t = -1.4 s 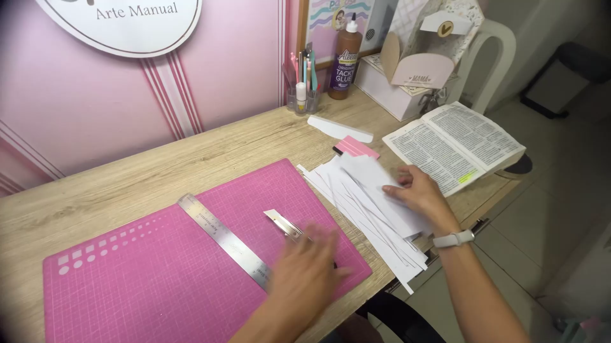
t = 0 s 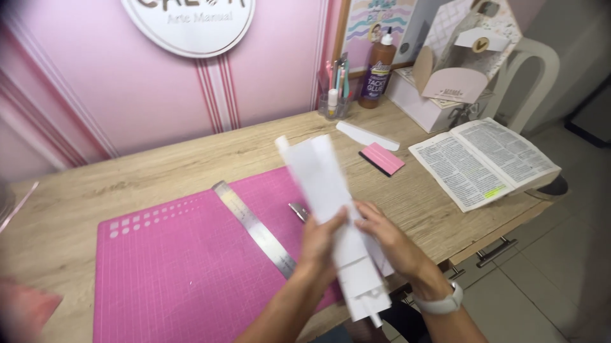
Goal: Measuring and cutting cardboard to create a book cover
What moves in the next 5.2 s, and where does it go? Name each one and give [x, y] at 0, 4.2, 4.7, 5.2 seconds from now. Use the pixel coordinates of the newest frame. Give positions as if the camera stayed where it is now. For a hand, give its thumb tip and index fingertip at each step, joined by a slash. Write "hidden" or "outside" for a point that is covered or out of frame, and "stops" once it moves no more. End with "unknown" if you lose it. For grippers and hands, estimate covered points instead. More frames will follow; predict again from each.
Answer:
coverless Bible book: [485, 164] [399, 170] [180, 281] [205, 258]
left hand: [347, 210]/[342, 203] [188, 303]/[125, 281] unknown
right hand: [356, 219]/[341, 203] [434, 186]/[419, 174] [241, 292]/[265, 254] [320, 238]/[309, 213]

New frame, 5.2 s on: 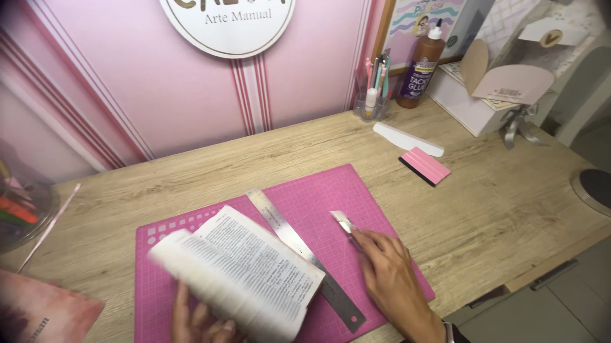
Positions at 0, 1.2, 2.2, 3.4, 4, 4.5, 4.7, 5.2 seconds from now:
coverless Bible book: [243, 274] [247, 279] [262, 280] [264, 282] [253, 297] [258, 293] [260, 288] [287, 284]
steel ruler: [304, 255] [358, 222] [395, 227] [401, 198] [273, 274] [280, 273] [282, 273] [303, 276]
metal utility knife: [361, 243] [428, 229] stops
left hand: [228, 329]/[181, 280] [236, 316]/[223, 273] [259, 196]/[262, 193] [233, 336]/[197, 256] [200, 314]/[141, 283] [205, 315]/[192, 282] [204, 303]/[187, 279] [247, 285]/[226, 270]
right hand: [364, 256]/[353, 229] [365, 259]/[365, 233] [314, 276]/[312, 240] [399, 174]/[397, 172] [277, 241]/[274, 245] [284, 239]/[281, 241] [288, 236]/[283, 238] [314, 247]/[314, 250]

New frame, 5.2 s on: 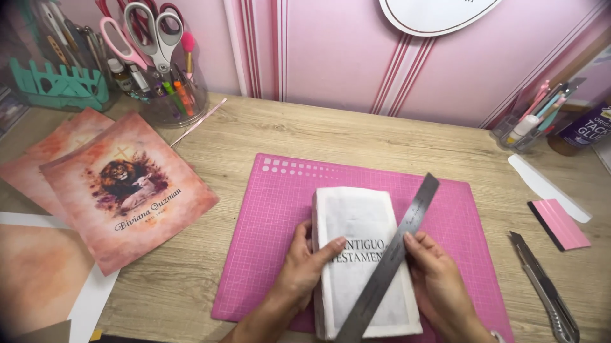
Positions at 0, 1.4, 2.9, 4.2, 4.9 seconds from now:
coverless Bible book: [365, 259] [355, 256] [355, 247] stops
steel ruler: [390, 259] [445, 269] [411, 250] [408, 251] [406, 263]
left hand: [341, 240]/[318, 219] [358, 283]/[365, 212] [327, 273]/[312, 202] [320, 265]/[334, 247] [321, 292]/[338, 260]
right hand: [406, 240]/[406, 242] [477, 254]/[461, 244] [396, 279]/[372, 251] [400, 288]/[383, 265] [388, 301]/[388, 276]

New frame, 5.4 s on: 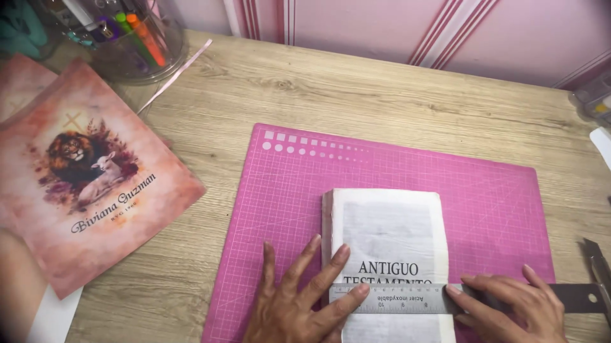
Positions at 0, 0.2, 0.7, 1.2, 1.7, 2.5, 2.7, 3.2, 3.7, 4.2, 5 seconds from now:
steel ruler: [468, 298] [471, 299] [471, 301] [470, 301] [456, 303] [458, 302] [457, 304] [461, 304] [458, 301] [458, 300] [464, 300]
left hand: [350, 325]/[366, 288] [346, 320]/[366, 287] [350, 319]/[369, 288] [347, 330]/[367, 290] [353, 328]/[366, 284] outside/[368, 282] [355, 333]/[367, 285] [360, 337]/[366, 287] [358, 335]/[367, 291] [360, 334]/[368, 291] [356, 329]/[369, 289]
right hand: [473, 314]/[450, 288] [474, 312]/[453, 292] [468, 315]/[459, 295] [473, 315]/[459, 300] [472, 315]/[457, 303] [473, 316]/[459, 301] [473, 316]/[459, 301] [477, 315]/[458, 302] [458, 318]/[453, 301] [460, 318]/[453, 299] [460, 314]/[464, 287]

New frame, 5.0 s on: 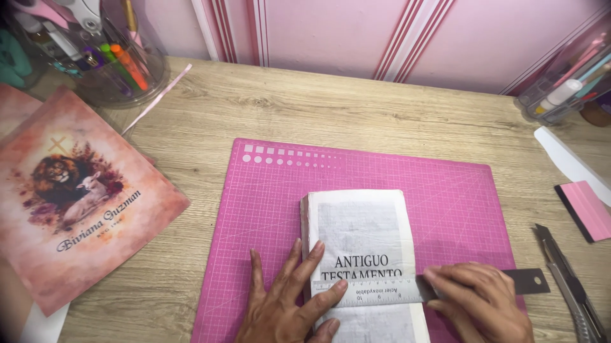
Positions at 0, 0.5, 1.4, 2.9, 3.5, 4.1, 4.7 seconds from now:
coverless Bible book: [361, 269] [361, 269] [365, 275] [359, 285] [355, 278] stops
steel ruler: [430, 288] [533, 269] outside outside [407, 324] [400, 323] [398, 319]
left hand: [338, 327]/[345, 286] [349, 313]/[355, 257] [414, 250]/[404, 227] [337, 221]/[294, 229] [293, 342]/[292, 273] [283, 320]/[255, 252] [285, 321]/[264, 254]
right hand: [428, 301]/[428, 275] [527, 315]/[554, 281] outside outside/[414, 317] [395, 336]/[386, 302] [396, 333]/[383, 299] [397, 332]/[383, 298]

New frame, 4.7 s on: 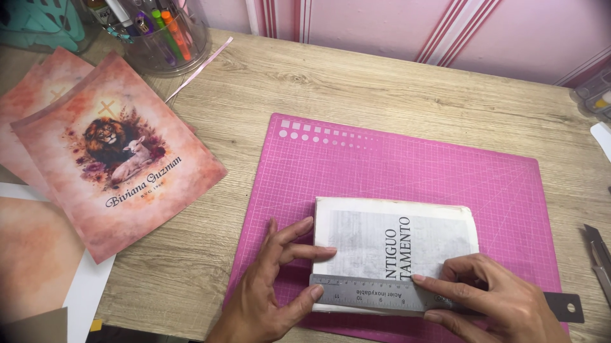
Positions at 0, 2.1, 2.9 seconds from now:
coverless Bible book: [395, 257] [395, 257] [422, 268]
steel ruler: [444, 299] [532, 243] [560, 275]
left hand: [323, 290]/[307, 223] [277, 238]/[277, 208] unknown
right hand: [431, 315]/[420, 280] [538, 296]/[555, 269] [480, 259]/[460, 242]

